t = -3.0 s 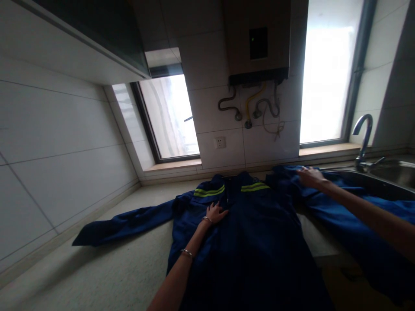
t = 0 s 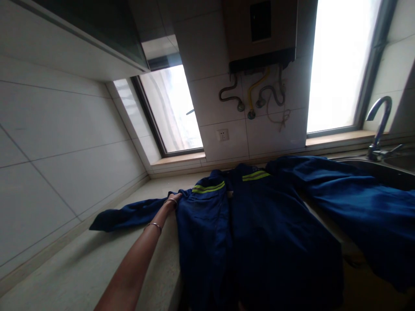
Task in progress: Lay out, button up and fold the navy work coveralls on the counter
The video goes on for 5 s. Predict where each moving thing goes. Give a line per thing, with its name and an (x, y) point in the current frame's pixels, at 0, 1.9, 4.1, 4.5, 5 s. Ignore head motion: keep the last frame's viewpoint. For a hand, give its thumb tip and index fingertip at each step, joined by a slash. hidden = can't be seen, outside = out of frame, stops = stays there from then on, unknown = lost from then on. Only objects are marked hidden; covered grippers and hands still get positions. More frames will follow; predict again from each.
navy work jacket with yellow reflective stripes: hidden (238, 224) (243, 215) (241, 216) (239, 216)

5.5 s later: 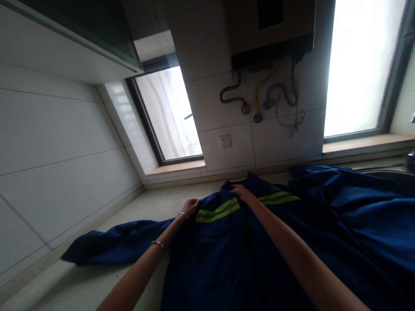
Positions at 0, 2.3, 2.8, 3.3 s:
navy work jacket with yellow reflective stripes: (246, 248) (250, 258) stops
right hand: (231, 187)/(231, 185) (235, 211)/(237, 201) (235, 211)/(237, 200) (235, 206)/(236, 198)

